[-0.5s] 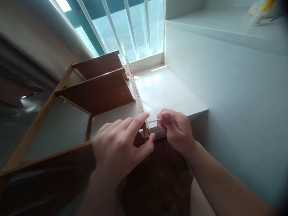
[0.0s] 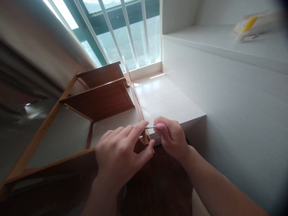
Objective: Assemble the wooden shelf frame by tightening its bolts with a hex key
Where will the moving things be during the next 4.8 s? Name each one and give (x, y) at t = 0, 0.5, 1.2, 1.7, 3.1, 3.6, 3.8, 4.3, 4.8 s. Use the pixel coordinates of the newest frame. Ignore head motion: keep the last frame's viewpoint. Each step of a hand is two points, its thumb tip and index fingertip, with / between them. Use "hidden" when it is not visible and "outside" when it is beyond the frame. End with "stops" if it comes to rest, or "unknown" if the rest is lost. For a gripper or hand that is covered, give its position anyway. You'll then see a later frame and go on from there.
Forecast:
right hand: (157, 125)/(158, 135) (158, 124)/(162, 135) (155, 120)/(163, 135) (155, 119)/(161, 135) (156, 126)/(162, 135) (155, 126)/(160, 134) (154, 125)/(159, 134) (163, 128)/(157, 136) (162, 127)/(159, 129)

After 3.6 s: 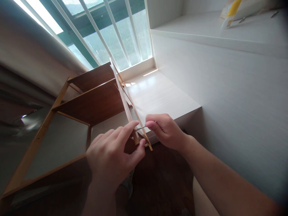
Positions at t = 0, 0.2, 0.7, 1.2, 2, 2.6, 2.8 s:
right hand: (145, 125)/(153, 132) (144, 124)/(152, 132) (152, 126)/(150, 135) (153, 125)/(151, 127) (153, 125)/(154, 130) (152, 123)/(157, 131) (151, 125)/(150, 128)

